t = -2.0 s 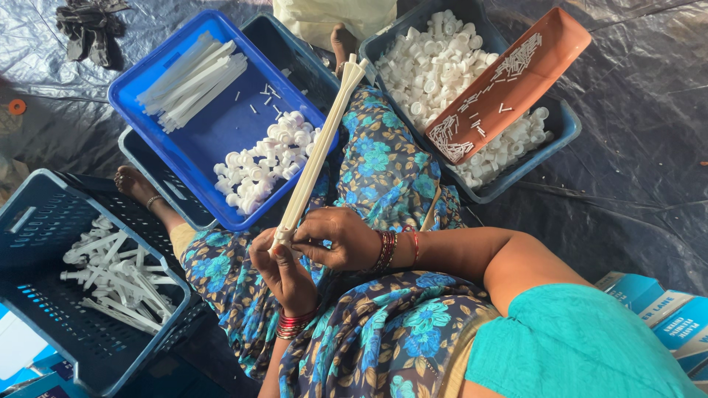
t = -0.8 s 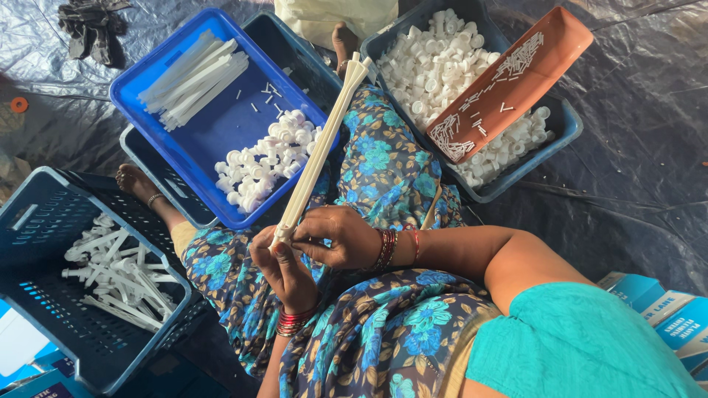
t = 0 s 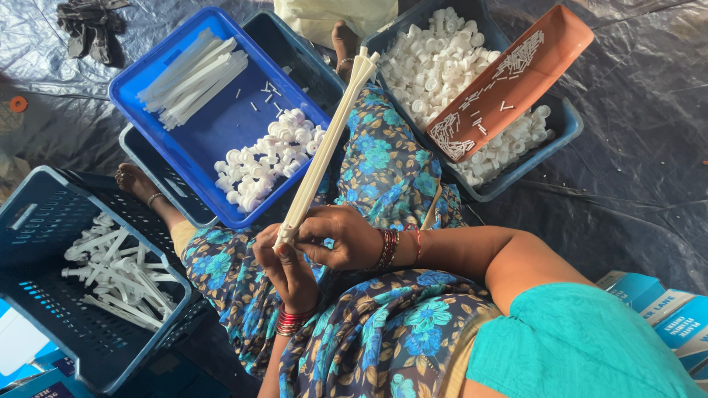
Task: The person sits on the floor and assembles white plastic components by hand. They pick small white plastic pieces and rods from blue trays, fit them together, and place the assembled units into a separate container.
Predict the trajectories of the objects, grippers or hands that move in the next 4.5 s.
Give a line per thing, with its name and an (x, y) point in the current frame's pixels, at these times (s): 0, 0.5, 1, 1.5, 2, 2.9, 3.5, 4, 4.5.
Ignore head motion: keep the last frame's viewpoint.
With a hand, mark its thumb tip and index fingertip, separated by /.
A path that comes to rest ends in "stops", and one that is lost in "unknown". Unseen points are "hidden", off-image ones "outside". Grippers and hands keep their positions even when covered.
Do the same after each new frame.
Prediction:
white plastic rod assembly with end fitting: (324, 148) (323, 147) (314, 147) (317, 145) (322, 146) (320, 147) (329, 150) (330, 145) (311, 143)
right hand: (300, 250)/(293, 239) (302, 249)/(295, 238) (304, 251)/(302, 243) (302, 249)/(294, 239) (302, 248)/(295, 238) (303, 249)/(297, 238) (303, 249)/(298, 238) (307, 247)/(301, 235) (485, 110)/(488, 108)

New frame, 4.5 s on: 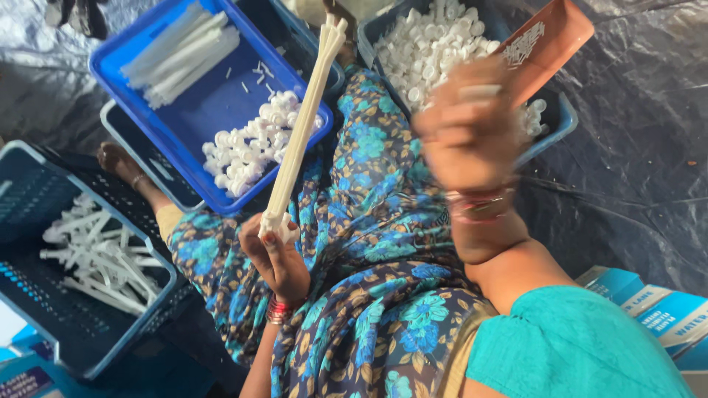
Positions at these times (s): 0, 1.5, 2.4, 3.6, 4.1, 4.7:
white plastic rod assembly with end fitting: (303, 127) (308, 130) (327, 131) (299, 146) (302, 148) (313, 142)
left hand: (266, 239)/(263, 221) (283, 218)/(289, 202) (300, 223)/(293, 203) (320, 214)/(295, 200) (332, 216)/(307, 198) (335, 218)/(311, 201)
right hand: (485, 99)/(488, 97) (302, 217)/(300, 212) (312, 219)/(317, 216) (324, 206)/(328, 206) (330, 206)/(333, 203) (333, 210)/(338, 210)

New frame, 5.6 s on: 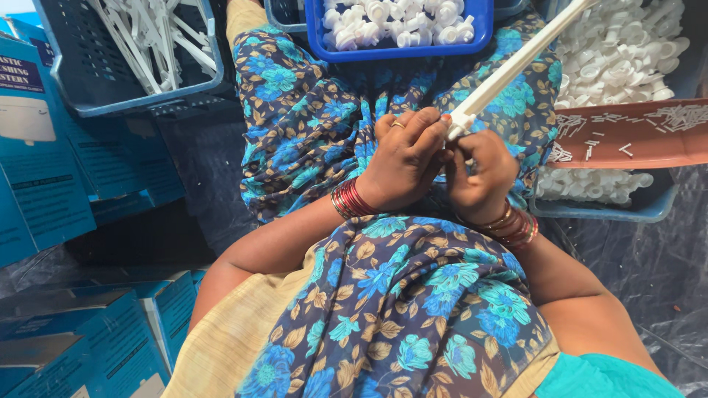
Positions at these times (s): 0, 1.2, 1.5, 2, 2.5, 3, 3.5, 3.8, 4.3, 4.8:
white plastic rod assembly with end fitting: (518, 63) (516, 163) (504, 174) (491, 155) (470, 128) (478, 132) (483, 136) (496, 132) (476, 112) outside
left hand: (447, 154)/(451, 119) (433, 166)/(431, 140) (434, 193)/(426, 157) (426, 166)/(409, 137) (406, 131)/(401, 126) (407, 129)/(398, 121) (408, 128)/(399, 120) (424, 131)/(416, 119) (419, 115)/(416, 104) (150, 21)/(91, 15)
right hand: (449, 145)/(460, 146) (427, 181)/(442, 140) (425, 188)/(436, 159) (415, 166)/(425, 140) (450, 144)/(470, 113) (463, 142)/(484, 120) (470, 141)/(487, 126) (471, 138)/(489, 121) (462, 118)/(479, 104) (467, 81)/(484, 61)

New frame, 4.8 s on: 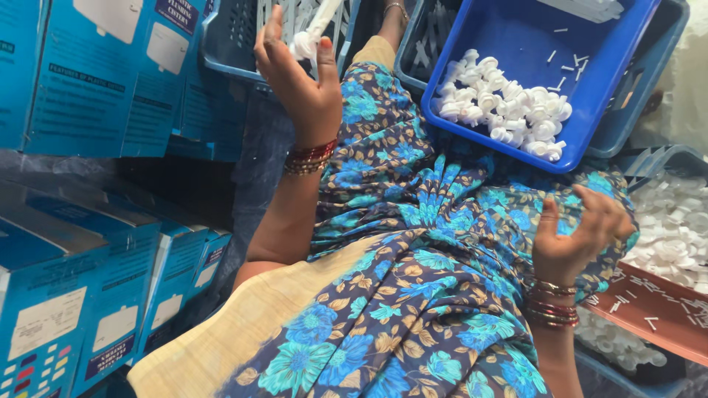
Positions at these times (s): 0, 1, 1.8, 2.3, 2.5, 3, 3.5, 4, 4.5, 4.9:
long white plastic rod: hidden hidden hidden hidden hidden hidden hidden (556, 11) (485, 107) (482, 94)
shallow dark blue plastic crate: (537, 61) (537, 61) (537, 61) (537, 44) (530, 49) (519, 64) (523, 61) (517, 72) stops
bright blue plastic parts tray: (539, 61) (539, 61) (539, 61) (544, 35) (542, 37) (526, 59) (532, 57) (523, 72) stops
left hand: (329, 40)/(291, 18) (440, 192)/(539, 254) (411, 170)/(422, 173) (424, 59)/(397, 40) (426, 65)/(407, 46) (419, 64)/(403, 60) (410, 62)/(402, 51) (410, 59)/(404, 57) (407, 57)/(403, 53) (396, 74)/(395, 69)
right hand: (548, 201)/(572, 193) (505, 171)/(506, 170) (606, 249)/(686, 253) (611, 127)/(664, 119) (594, 133)/(624, 130) (587, 167)/(606, 162) (612, 121)/(626, 111) (573, 36)/outside (495, 127)/(512, 113) (488, 119)/(511, 112)

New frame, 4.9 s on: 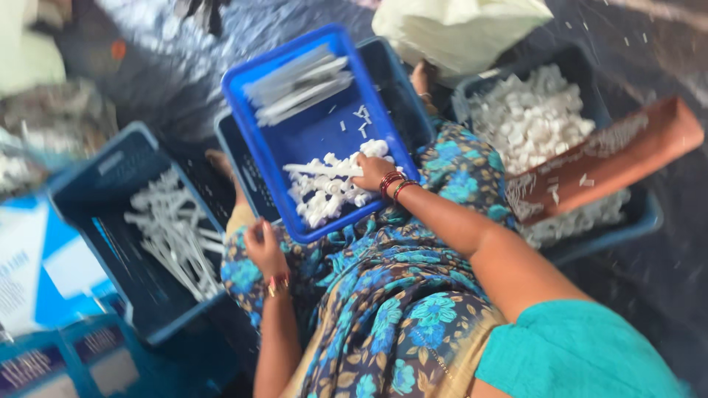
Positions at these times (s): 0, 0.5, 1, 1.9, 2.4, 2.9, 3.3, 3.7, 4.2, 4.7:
long white plastic rod: (329, 169) (308, 203) (322, 177) (379, 241) (405, 246) (409, 242) (419, 240) (435, 229) (430, 218) (320, 162)
small white plastic fitting: hidden hidden (319, 244) (350, 253) (358, 255) (366, 255) (373, 260) (374, 262) (362, 249) (306, 254)
left hand: (265, 221)/(262, 218) (286, 250)/(297, 240) (303, 235)/(319, 225) (365, 259)/(351, 239) (376, 262)/(354, 242) (377, 264)/(362, 242) (381, 268)/(368, 248) (385, 267)/(370, 246) (363, 250)/(361, 239) (286, 247)/(292, 242)
right hand: (348, 179)/(357, 159) (358, 210)/(358, 191) (364, 219)/(358, 206) (369, 257)/(363, 227) (376, 255)/(367, 236) (382, 256)/(375, 237) (388, 259)/(379, 241) (388, 260)/(377, 245) (380, 253)/(373, 222) (377, 132)/(376, 128)

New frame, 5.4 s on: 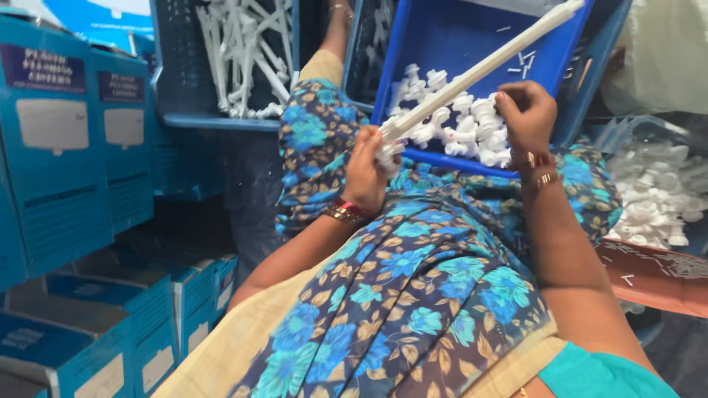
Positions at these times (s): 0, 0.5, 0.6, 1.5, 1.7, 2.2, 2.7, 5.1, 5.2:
long white plastic rod: (482, 69) (552, 111) (554, 115) (561, 125) (563, 135) (512, 215) (512, 225) hidden hidden
small white plastic fitting: (387, 156) (417, 178) (418, 180) hidden hidden hidden hidden hidden hidden
left hand: (375, 135)/(382, 134) (411, 154)/(420, 154) (415, 159)/(424, 155) (455, 229)/(454, 175) (457, 209)/(453, 169) (447, 200)/(443, 175) (454, 224)/(444, 188) (381, 144)/(369, 113) (403, 155)/(392, 126)
right hand: (498, 93)/(501, 89) (433, 181)/(438, 169) (433, 185)/(438, 177) (460, 196)/(464, 195) (457, 192)/(455, 181) (438, 205)/(449, 179) (439, 211)/(454, 192) unknown

